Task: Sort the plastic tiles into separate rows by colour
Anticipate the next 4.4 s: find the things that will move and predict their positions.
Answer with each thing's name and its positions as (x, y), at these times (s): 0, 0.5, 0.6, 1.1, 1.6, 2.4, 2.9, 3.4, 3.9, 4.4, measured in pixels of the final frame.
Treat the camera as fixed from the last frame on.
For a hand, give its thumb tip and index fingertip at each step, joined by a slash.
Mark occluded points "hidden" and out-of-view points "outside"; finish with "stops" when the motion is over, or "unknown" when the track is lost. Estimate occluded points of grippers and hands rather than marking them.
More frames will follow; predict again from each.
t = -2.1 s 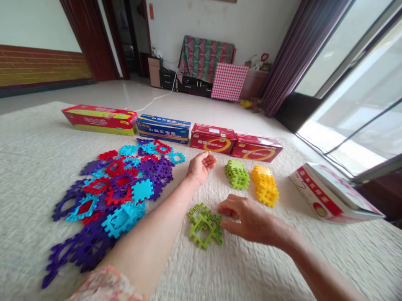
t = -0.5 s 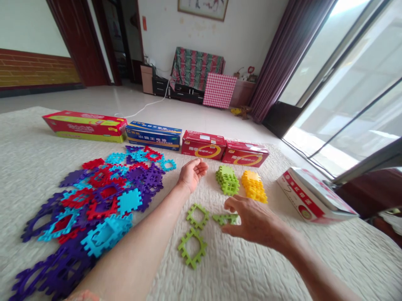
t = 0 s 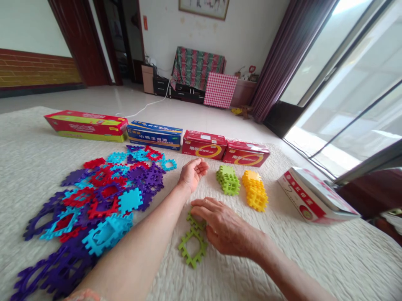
green triangular tile: (226, 220) (226, 221) (226, 221) (226, 221) (226, 221) (226, 221) (226, 221) (226, 221) (226, 220) (222, 230)
green square frame tile: (196, 219) (232, 188) (232, 188) (231, 190) (231, 191) (231, 191) hidden hidden hidden hidden
green tile with oval hole: (192, 247) (192, 247) (192, 247) (192, 247) (190, 251) (202, 211) (233, 192) stops
right hand: (213, 229)/(190, 218) (233, 197)/(228, 179) (235, 196)/(230, 179) (223, 210)/(212, 198) (209, 259)/(187, 252) (202, 224)/(200, 206) (241, 201)/(227, 180) (235, 226)/(230, 213) (236, 218)/(234, 225) (236, 217)/(221, 223)

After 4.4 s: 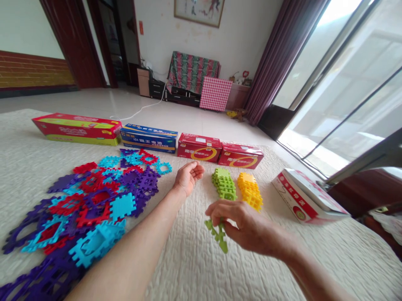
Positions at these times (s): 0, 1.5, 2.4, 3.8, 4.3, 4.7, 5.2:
green triangular tile: (217, 234) (229, 201) (235, 210) stops
left hand: (196, 163)/(198, 163) (196, 163)/(199, 163) (200, 167)/(201, 167) (105, 185)/(118, 176) (103, 188)/(117, 183) (102, 182)/(114, 183) (86, 168)/(92, 168)
right hand: (231, 220)/(216, 227) (236, 202)/(230, 203) (201, 212)/(198, 209) (201, 213)/(197, 210) (178, 200)/(175, 195) (165, 197)/(163, 195) (167, 196)/(164, 194)

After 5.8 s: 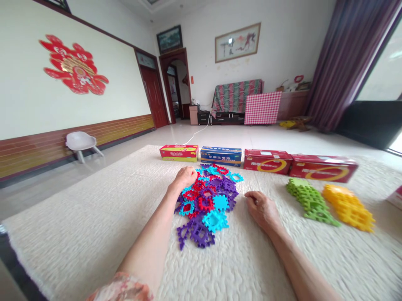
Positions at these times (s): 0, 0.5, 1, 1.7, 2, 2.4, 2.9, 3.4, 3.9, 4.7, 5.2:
solid red square tile: (197, 175) (201, 182) (200, 182) (246, 193) (246, 193) (243, 193) (251, 192) hidden hidden hidden hidden
red square frame tile: (222, 171) (222, 171) (222, 171) (224, 171) (225, 171) (219, 174) (244, 181) (249, 187) stops
left hand: (194, 174)/(195, 179) (201, 189)/(205, 179) (200, 187)/(203, 175) (235, 179)/(238, 173) (228, 176)/(226, 168) (221, 178)/(221, 177) (244, 186)/(247, 180) (225, 171)/(227, 169) (216, 170)/(216, 171) (218, 171)/(221, 171) (212, 180)/(215, 181)
right hand: (250, 198)/(244, 197) (250, 197)/(244, 196) (251, 196)/(246, 195) (258, 191)/(253, 186) (246, 194)/(244, 189) (242, 197)/(242, 192) (255, 196)/(251, 193) (252, 196)/(248, 188) (252, 196)/(249, 190) stops

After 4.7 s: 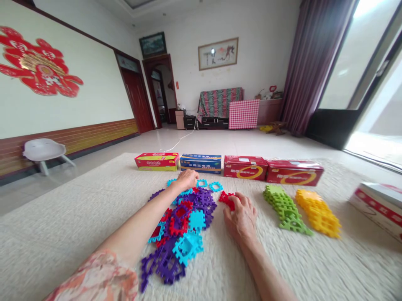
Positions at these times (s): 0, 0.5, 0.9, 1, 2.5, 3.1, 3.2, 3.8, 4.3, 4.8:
red tile with round hole: (181, 212) (181, 212) (181, 212) (181, 212) (181, 212) (181, 212) (181, 212) (181, 213) (191, 204) (241, 209)
left hand: (196, 181)/(200, 181) (189, 191)/(194, 192) (187, 192)/(191, 192) (186, 192)/(192, 191) (191, 180)/(196, 178) (167, 193)/(170, 195) (168, 194)/(171, 196) (172, 200)/(173, 199) (175, 199)/(173, 198) (169, 195)/(173, 193)
right hand: (229, 207)/(228, 199) (231, 208)/(229, 199) (232, 208)/(230, 200) (232, 208)/(230, 200) (224, 205)/(222, 199) (230, 205)/(225, 198) (226, 205)/(221, 199) (189, 204)/(188, 199) (197, 199)/(195, 197) (240, 209)/(240, 200)

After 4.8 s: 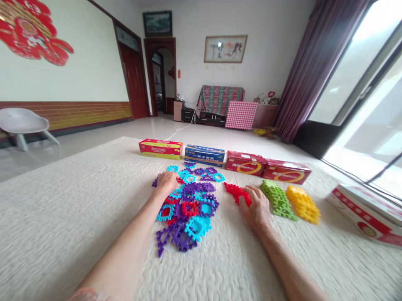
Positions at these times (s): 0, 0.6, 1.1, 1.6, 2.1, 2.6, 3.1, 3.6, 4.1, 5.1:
red tile with square opening: (190, 209) (190, 209) (190, 209) (190, 209) (190, 209) (190, 209) (190, 209) (190, 208) (185, 188) hidden
red cut-out tile: hidden hidden hidden hidden hidden hidden hidden hidden (168, 207) (193, 207)
left hand: (176, 181)/(179, 179) (192, 177)/(198, 177) (186, 185)/(191, 183) (183, 193)/(185, 184) (179, 174)/(177, 168) (175, 187)/(176, 190) (192, 197)/(194, 197) (193, 199)/(194, 198) (191, 181)/(190, 178) (192, 206)/(193, 206)
right hand: (243, 197)/(242, 190) (238, 197)/(238, 188) (228, 201)/(222, 198) (231, 198)/(225, 194) (232, 198)/(227, 195) (231, 199)/(227, 195) (232, 198)/(227, 195) (232, 198)/(226, 195) (237, 193)/(234, 188) (232, 199)/(228, 194)

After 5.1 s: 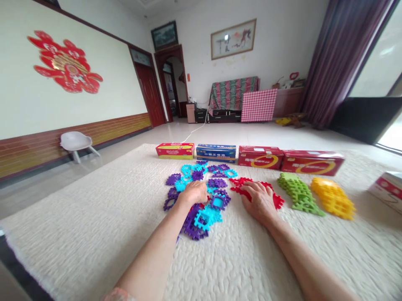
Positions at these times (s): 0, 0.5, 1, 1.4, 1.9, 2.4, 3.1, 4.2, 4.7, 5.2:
red cut-out tile: (205, 201) (203, 182) (241, 188) hidden hidden hidden hidden hidden hidden hidden
red patterned tile: hidden (186, 208) (186, 208) (186, 208) (184, 206) (180, 202) (245, 189) (242, 195) stops
light blue square frame tile: hidden hidden hidden (176, 207) (171, 207) (167, 208) (167, 208) (167, 208) (167, 208) hidden
left hand: (204, 201)/(204, 201) (201, 181)/(201, 183) (224, 174)/(225, 177) (190, 197)/(192, 191) (179, 208)/(187, 194) (176, 200)/(183, 193) (240, 179)/(236, 171) unknown
right hand: (244, 194)/(240, 189) (251, 187)/(247, 183) (249, 187)/(246, 184) (246, 191)/(244, 186) (247, 191)/(246, 186) (251, 190)/(247, 186) (257, 186)/(253, 182) (243, 195)/(241, 190) (245, 190)/(245, 187) (246, 190)/(245, 187)

